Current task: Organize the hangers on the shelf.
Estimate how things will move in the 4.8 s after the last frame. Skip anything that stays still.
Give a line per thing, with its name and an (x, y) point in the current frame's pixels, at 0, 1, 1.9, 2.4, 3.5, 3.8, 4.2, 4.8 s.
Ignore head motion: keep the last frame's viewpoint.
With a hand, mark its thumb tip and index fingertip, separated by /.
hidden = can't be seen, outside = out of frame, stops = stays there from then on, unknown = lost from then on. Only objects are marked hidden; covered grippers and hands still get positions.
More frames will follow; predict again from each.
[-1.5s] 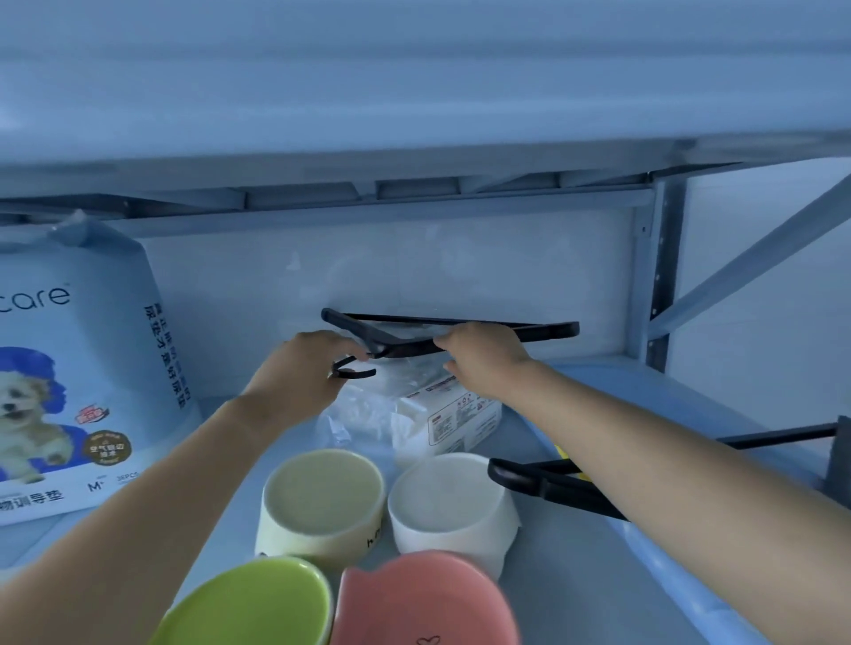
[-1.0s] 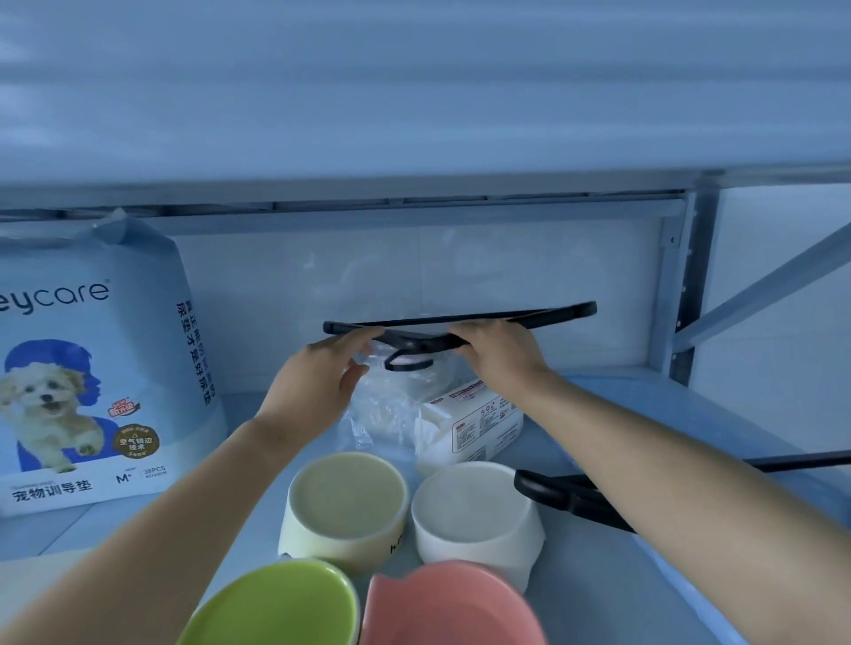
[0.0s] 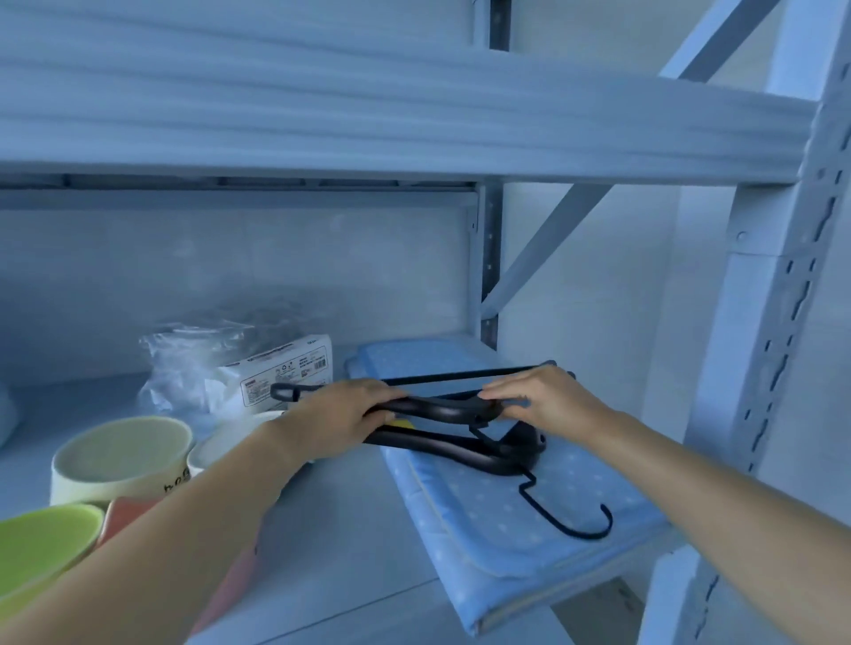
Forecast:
black plastic hanger: (443, 400) (472, 404) (484, 419) (491, 435) (469, 431) (475, 435) (481, 441) (488, 449)
black plastic hanger: (459, 446) (459, 446) (459, 446) (459, 446) (474, 457) (473, 458) (474, 465) (486, 472)
left hand: (392, 406)/(411, 387) (404, 417)/(425, 395) (459, 486)/(456, 410) (457, 499)/(455, 415) (384, 486)/(401, 441) (390, 496)/(423, 462) (400, 516)/(432, 474) (357, 468)/(393, 430)
right hand: (502, 410)/(482, 391) (486, 407)/(484, 411) (486, 410)/(491, 428) (489, 414)/(491, 430) (405, 446)/(404, 415) (433, 450)/(430, 415) (445, 460)/(436, 420) (424, 434)/(420, 401)

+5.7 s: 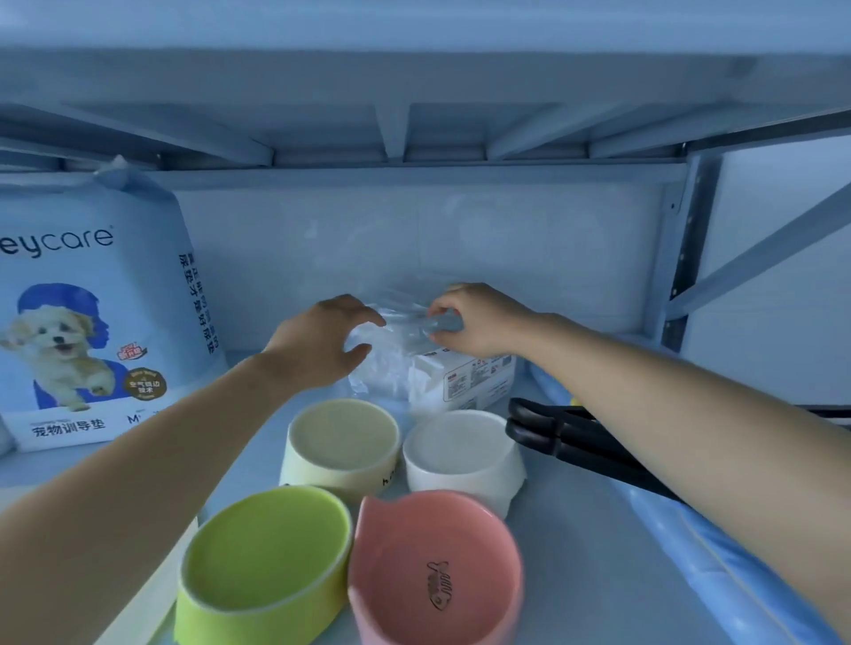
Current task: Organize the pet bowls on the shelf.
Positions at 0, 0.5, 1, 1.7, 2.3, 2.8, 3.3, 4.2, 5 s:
clear plastic bag of supplies: (392, 346) (383, 351) (348, 355) (316, 362) (317, 344) (316, 345) (321, 348) stops
white pack of wipes: (463, 380) (463, 380) (463, 380) (463, 380) (453, 384) (416, 360) (433, 371) (439, 379) (430, 377)
left hand: (365, 340)/(384, 319) (375, 345)/(384, 314) (343, 344)/(345, 316) (316, 352)/(319, 321) (336, 353)/(350, 302) (322, 355)/(335, 313) (324, 353)/(335, 316) (339, 350)/(347, 312) (323, 358)/(334, 313)
right hand: (429, 334)/(428, 313) (410, 338)/(411, 334) (371, 340)/(367, 326) (338, 349)/(341, 330) (422, 394)/(404, 353) (431, 345)/(414, 330) (451, 388)/(430, 360) (435, 396)/(441, 384) (417, 397)/(428, 381)

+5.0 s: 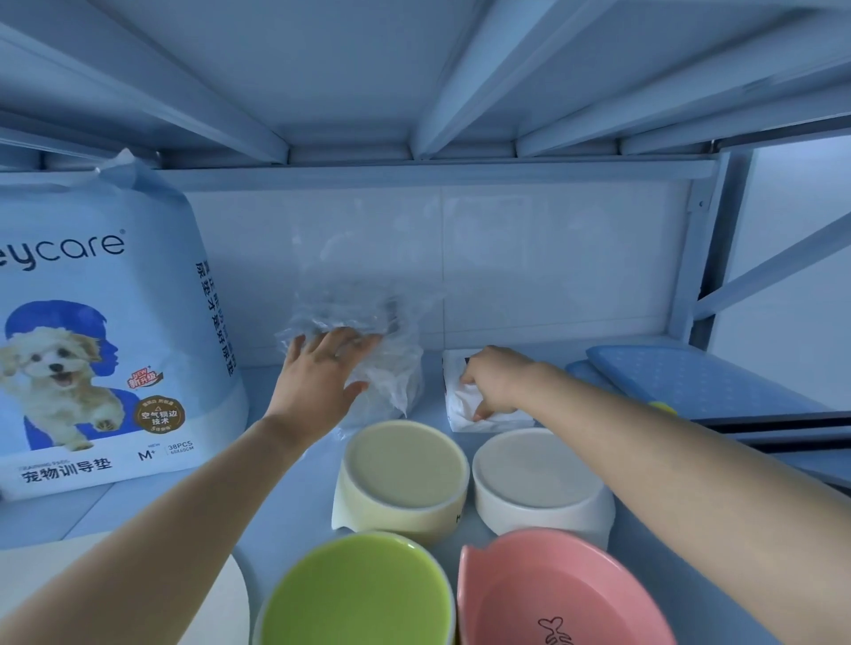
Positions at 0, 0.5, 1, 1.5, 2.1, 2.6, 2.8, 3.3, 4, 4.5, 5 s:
pink cat-ear pet bowl: (561, 598) (561, 598) (561, 598) (538, 623) (551, 624) outside outside outside outside stops
green pet bowl: (358, 598) (358, 598) (358, 598) (379, 607) (327, 633) (327, 633) (327, 633) (327, 633) outside outside outside
left hand: (364, 377)/(375, 326) (346, 426)/(353, 381) (304, 600)/(316, 578) outside outside outside outside outside/(555, 611) outside outside/(280, 594) (252, 563)/(312, 519)
right hand: (471, 416)/(480, 398) (434, 418)/(417, 384) (431, 552)/(413, 514) outside/(477, 589) outside outside outside outside outside outside/(333, 619) outside/(372, 593)

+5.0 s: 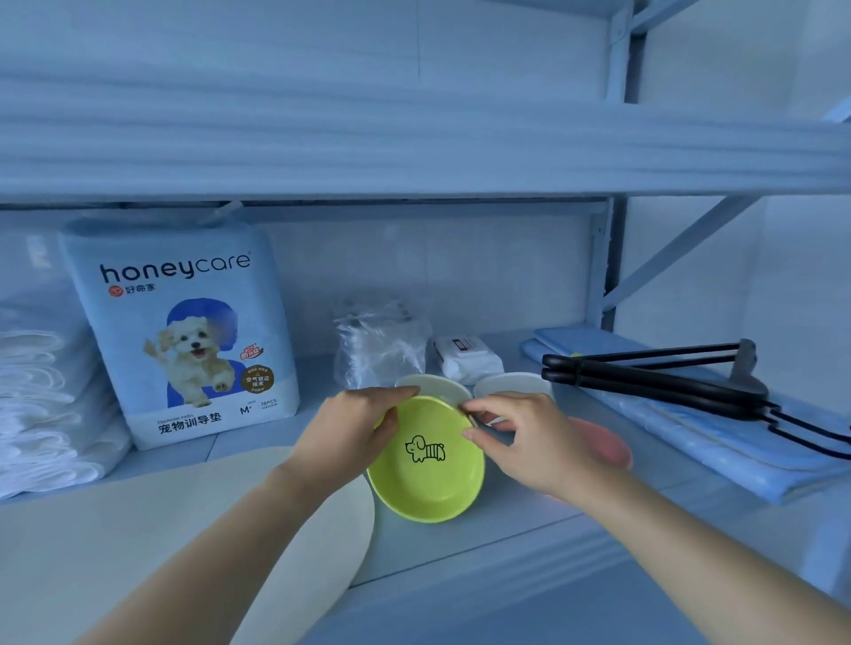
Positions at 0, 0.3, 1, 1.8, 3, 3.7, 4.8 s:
green pet bowl: (425, 457) (434, 449) (444, 477) (446, 466) stops
left hand: (392, 409)/(417, 388) (383, 424)/(414, 376) (389, 444)/(410, 412) (562, 458)/(563, 445) (537, 454)/(541, 440) (409, 398)/(418, 388) (391, 388)/(408, 353)
right hand: (460, 433)/(455, 408) (476, 434)/(467, 401) (484, 446)/(468, 426) (613, 473)/(597, 466) (589, 442)/(577, 437) (448, 409)/(435, 389) (433, 375)/(424, 371)

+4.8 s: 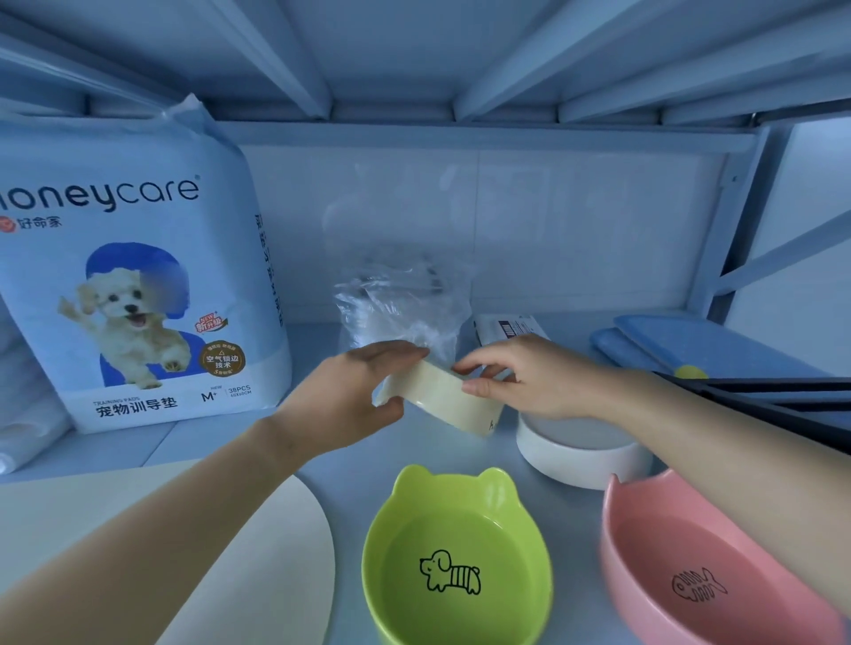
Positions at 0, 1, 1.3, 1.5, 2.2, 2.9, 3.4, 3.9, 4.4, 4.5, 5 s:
black plastic hanger: (785, 396) (785, 396) (785, 396) (785, 396) (785, 396) outside outside outside outside outside outside
black plastic hanger: (795, 416) (795, 416) (795, 416) (795, 416) (795, 416) (790, 459) (797, 460) (839, 461) outside outside outside
cream cat-ear pet bowl: (443, 394) (433, 417) (434, 412) (436, 418) (442, 420) (503, 431) stops
white pet bowl: (582, 448) (582, 448) (582, 448) (582, 448) (582, 448) (592, 434) (596, 432) (598, 424) (579, 377) (577, 374) (571, 354)
left hand: (396, 396)/(426, 346) (383, 378)/(403, 364) (399, 433)/(409, 424) (402, 437)/(407, 432) (417, 448)/(427, 434) (558, 480)/(595, 425) (569, 478)/(602, 423) (558, 437)/(589, 399) (559, 373)/(568, 352) (557, 359)/(553, 345) (532, 328)/(508, 324)
right hand: (459, 387)/(448, 374) (481, 433)/(487, 412) (482, 433)/(482, 414) (478, 444)/(466, 429) (566, 418)/(551, 399) (654, 406)/(630, 392) (661, 417)/(634, 395) (666, 410)/(639, 389) (647, 397)/(620, 375) (644, 390)/(617, 365) (576, 423)/(553, 384)

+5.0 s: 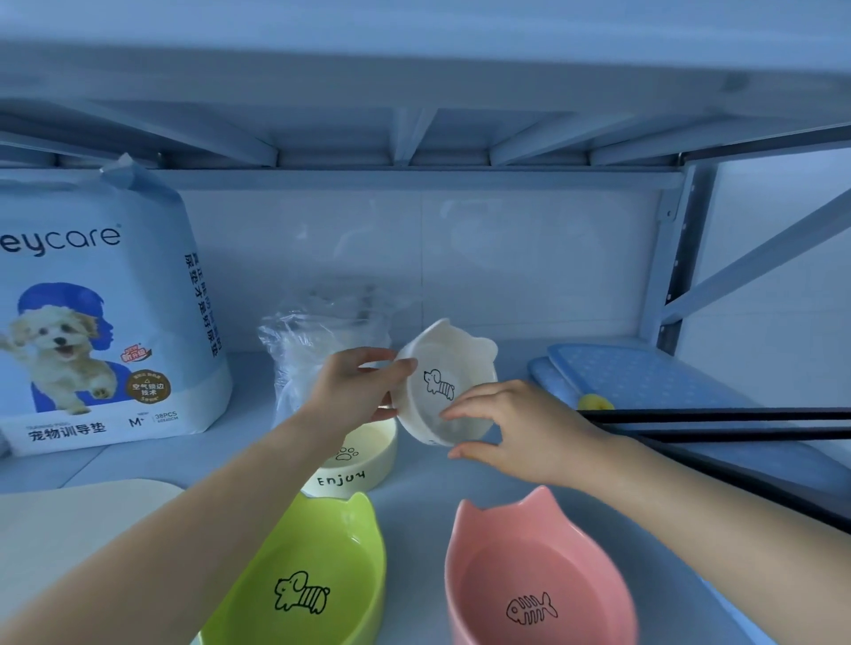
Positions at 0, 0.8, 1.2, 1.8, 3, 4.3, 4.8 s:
white pet bowl: (445, 384) (439, 432) (445, 445) (454, 459) (458, 467) stops
left hand: (414, 360)/(401, 356) (409, 442)/(430, 407) (412, 452)/(430, 444) (409, 458)/(419, 449) (317, 476)/(327, 464) (250, 420)/(273, 397) (391, 371)/(411, 351)
right hand: (444, 450)/(434, 413) (449, 452)/(453, 448) (452, 472)/(440, 461) (437, 475)/(435, 455) (366, 478)/(359, 468) (303, 410)/(305, 383) (431, 379)/(441, 393)

